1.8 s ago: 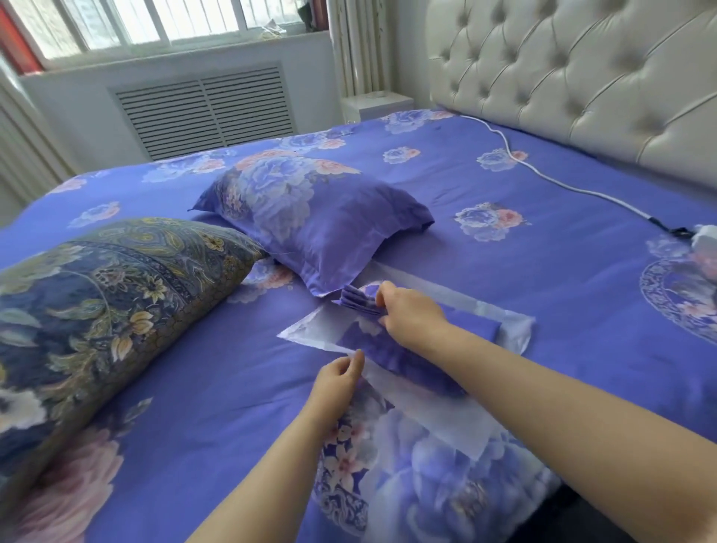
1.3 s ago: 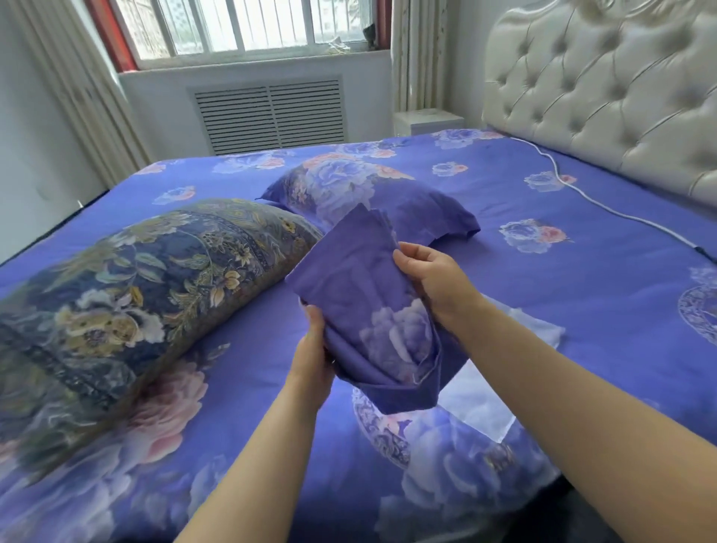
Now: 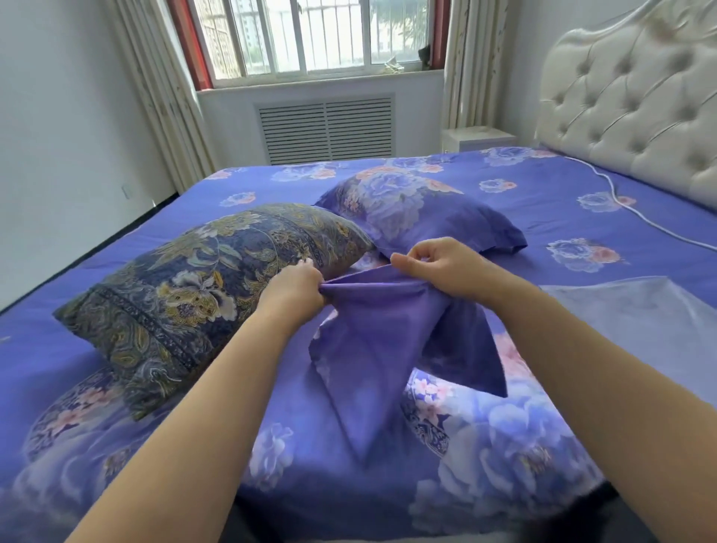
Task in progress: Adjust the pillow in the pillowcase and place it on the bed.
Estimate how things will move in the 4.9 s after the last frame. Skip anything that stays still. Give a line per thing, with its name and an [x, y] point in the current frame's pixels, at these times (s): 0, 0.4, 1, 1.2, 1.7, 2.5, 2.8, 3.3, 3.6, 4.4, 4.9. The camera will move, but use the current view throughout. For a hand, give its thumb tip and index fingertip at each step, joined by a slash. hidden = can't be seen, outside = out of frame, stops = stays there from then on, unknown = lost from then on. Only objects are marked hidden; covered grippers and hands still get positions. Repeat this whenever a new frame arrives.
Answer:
purple floral pillowcase: [390, 334] [387, 255] [362, 336] [365, 355] [348, 388] [368, 331] [373, 326] [349, 327] [377, 386] [385, 298] [395, 379]
left hand: [329, 293]/[318, 289] [259, 185]/[276, 180] [194, 264]/[189, 276] [236, 292]/[208, 280] [258, 327]/[241, 317] [395, 393]/[369, 358] [357, 333]/[373, 331] [207, 243]/[214, 261] [216, 243]/[230, 256] [261, 311]/[253, 325] [293, 383]/[259, 398]
right hand: [388, 264]/[411, 281] [475, 186]/[457, 170] [520, 225]/[526, 219] [486, 265]/[498, 229] [396, 385]/[412, 396] [383, 380]/[355, 357] [378, 340]/[399, 326] [440, 303]/[449, 310] [466, 286]/[478, 285] [487, 316]/[488, 326] [446, 369]/[460, 382]

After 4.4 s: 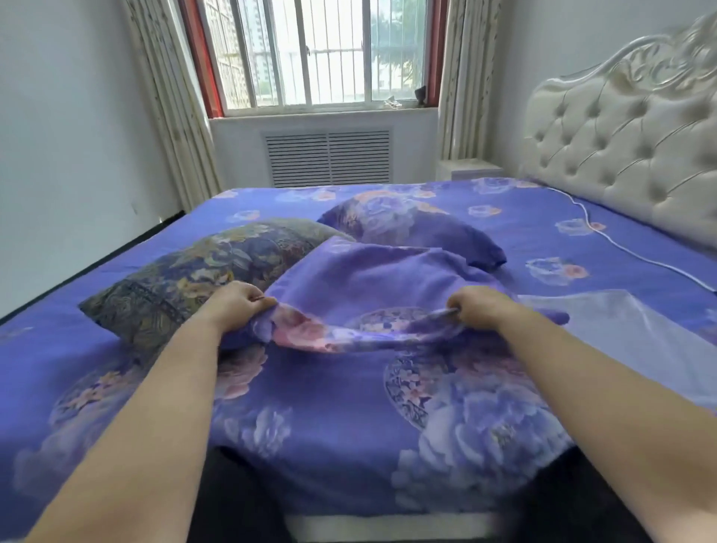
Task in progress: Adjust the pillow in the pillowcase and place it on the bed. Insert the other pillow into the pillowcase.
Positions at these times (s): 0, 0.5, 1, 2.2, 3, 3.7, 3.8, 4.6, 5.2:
purple floral pillowcase: [375, 293] [383, 366] [380, 364] [367, 356] [344, 418] stops
dark blue and gold patterned pillow: [207, 280] [207, 280] [207, 280] [227, 261] [302, 208] [407, 286] [413, 283] [415, 293] [431, 246]
left hand: [271, 300]/[263, 312] [293, 366]/[263, 380] [337, 377]/[324, 361] [228, 324]/[218, 322] [317, 244]/[312, 258] [379, 382]/[366, 297] [378, 371]/[372, 284] [401, 358]/[381, 335] [398, 311]/[375, 316]
right hand: [460, 310]/[460, 317] [426, 357]/[439, 370] [417, 351]/[423, 352] [341, 366]/[353, 362] [339, 298]/[351, 226] [382, 338]/[389, 330] [383, 342]/[392, 332] [400, 354]/[393, 298] [401, 318]/[401, 292]

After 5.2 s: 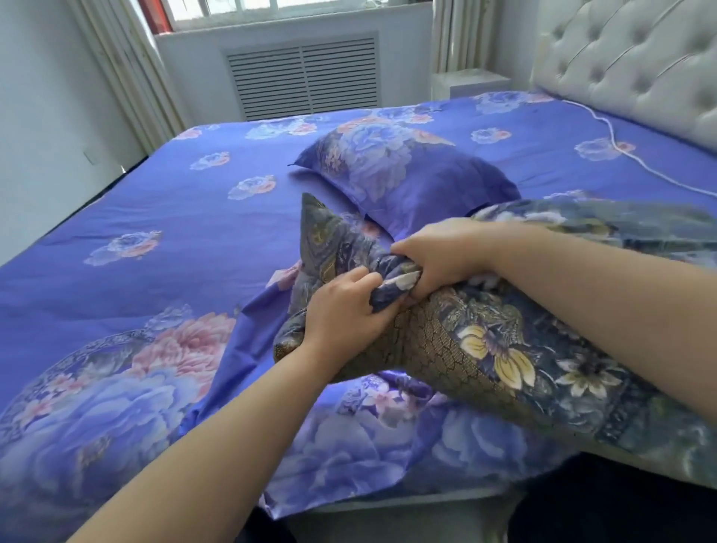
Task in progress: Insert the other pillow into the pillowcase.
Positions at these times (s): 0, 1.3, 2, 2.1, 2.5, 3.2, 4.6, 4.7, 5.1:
purple floral pillowcase: [342, 420] [339, 414] [345, 399] [334, 394] [339, 350] [350, 347] [352, 328] [354, 327] [353, 340]
dark blue and gold patterned pillow: [527, 325] [575, 264] [588, 272] [584, 269] [614, 263] [597, 250] [556, 300] stops
left hand: [399, 295]/[370, 302] [360, 356]/[380, 364] [353, 352]/[340, 347] [325, 339]/[324, 330] [369, 182]/[368, 185] [370, 174]/[384, 177] [354, 344]/[340, 353] [353, 341]/[338, 351] [442, 355]/[439, 369]
right hand: [404, 303]/[402, 266] [466, 268]/[450, 253] [468, 291]/[473, 292] [468, 293]/[474, 294] [478, 314]/[471, 311] [452, 315]/[445, 313] [412, 319]/[410, 318] [405, 334]/[407, 335] [426, 323]/[422, 344]

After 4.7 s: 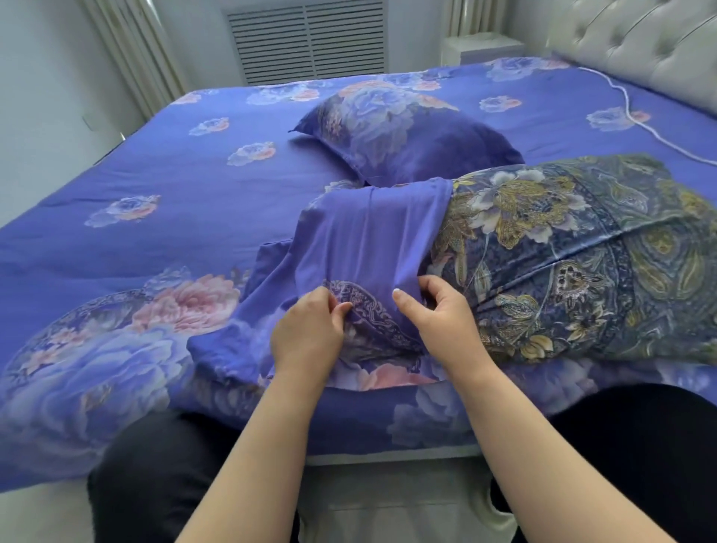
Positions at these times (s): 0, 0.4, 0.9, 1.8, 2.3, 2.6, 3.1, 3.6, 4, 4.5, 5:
purple floral pillowcase: [342, 280] [338, 292] [341, 287] [363, 270] [356, 282] [373, 279] [357, 259] [379, 248] [310, 259] [281, 284] [335, 283]
dark blue and gold patterned pillow: [538, 257] [538, 257] [546, 259] [560, 261] [543, 267] [555, 262] [554, 260] [501, 57] [339, 77] [268, 129] [264, 131]
left hand: [343, 297]/[329, 307] [429, 311]/[425, 324] [360, 326]/[334, 315] [277, 256]/[277, 273] [293, 298]/[294, 290] [350, 316]/[333, 293] [356, 304]/[372, 247] [314, 199]/[321, 204] [198, 267]/[200, 254] [206, 306]/[221, 312] [211, 276]/[213, 250]
right hand: [393, 290]/[395, 291] [415, 281]/[410, 301] [397, 306]/[420, 307] [475, 264]/[481, 283] [429, 218]/[424, 197] [458, 237]/[460, 229] [419, 335]/[441, 319] [407, 147]/[431, 66] [363, 239]/[408, 216] [324, 221]/[341, 219] [380, 197]/[386, 198]

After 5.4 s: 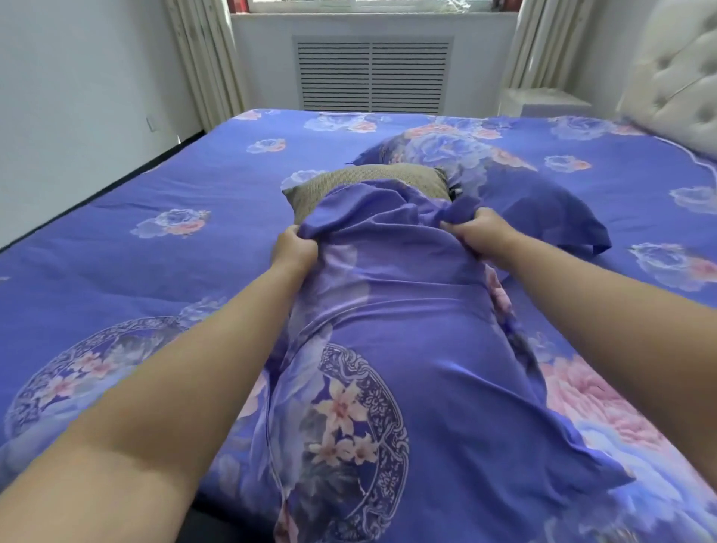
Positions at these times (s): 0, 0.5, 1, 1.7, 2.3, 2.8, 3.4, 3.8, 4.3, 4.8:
purple floral pillowcase: [403, 347] [388, 344] [398, 372] [416, 417] [416, 411] [411, 388] [406, 348] [412, 340] [411, 345] [405, 357]
dark blue and gold patterned pillow: [375, 175] [372, 177] [370, 193] [374, 231] [357, 249] [360, 249] [361, 235] [368, 222] [379, 219] [372, 221]
left hand: [319, 240]/[313, 238] [333, 246]/[300, 210] [312, 328]/[282, 323] [291, 442]/[263, 385] [298, 450]/[276, 448] [263, 356]/[262, 378] [317, 332]/[305, 345] [325, 307]/[316, 330] [312, 385]/[303, 376] [267, 407]/[272, 425]
right hand: [436, 227]/[442, 229] [438, 234]/[471, 209] [488, 344]/[460, 384] [529, 487]/[553, 467] [488, 429]/[500, 422] [482, 350]/[492, 347] [468, 319]/[478, 318] [464, 321]/[475, 320] [513, 374]/[508, 376] [532, 405]/[551, 418]

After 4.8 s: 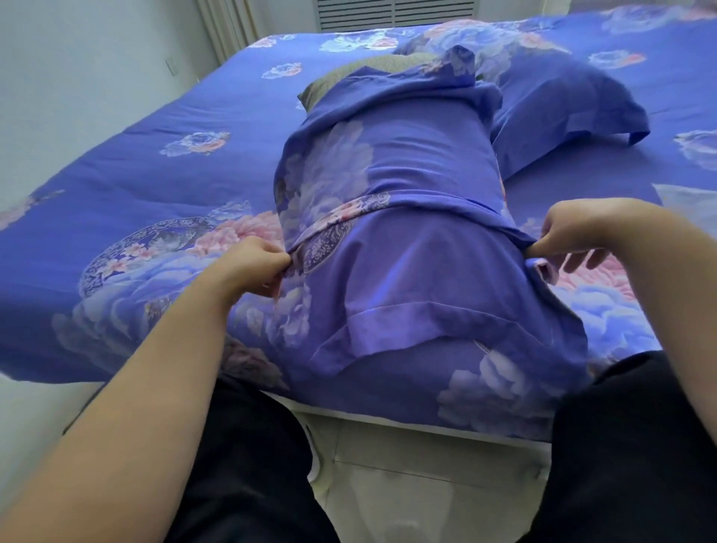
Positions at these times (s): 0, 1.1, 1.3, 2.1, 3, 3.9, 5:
purple floral pillowcase: [403, 213] [390, 205] [392, 197] [394, 213] [404, 209] [395, 219] [399, 228]
dark blue and gold patterned pillow: [364, 65] [367, 69] [361, 69] [362, 70] [378, 74] [374, 70] [392, 68]
left hand: [281, 264]/[285, 274] [286, 237]/[298, 244] [287, 234]/[303, 247] [317, 214]/[331, 200] [327, 176]/[338, 194] [275, 273]/[293, 275] [311, 203]/[314, 210]
right hand: [528, 256]/[547, 267] [499, 209]/[495, 221] [506, 208]/[497, 209] [466, 223]/[459, 186] [465, 180]/[466, 207] [509, 254]/[517, 262] [461, 217]/[468, 228]

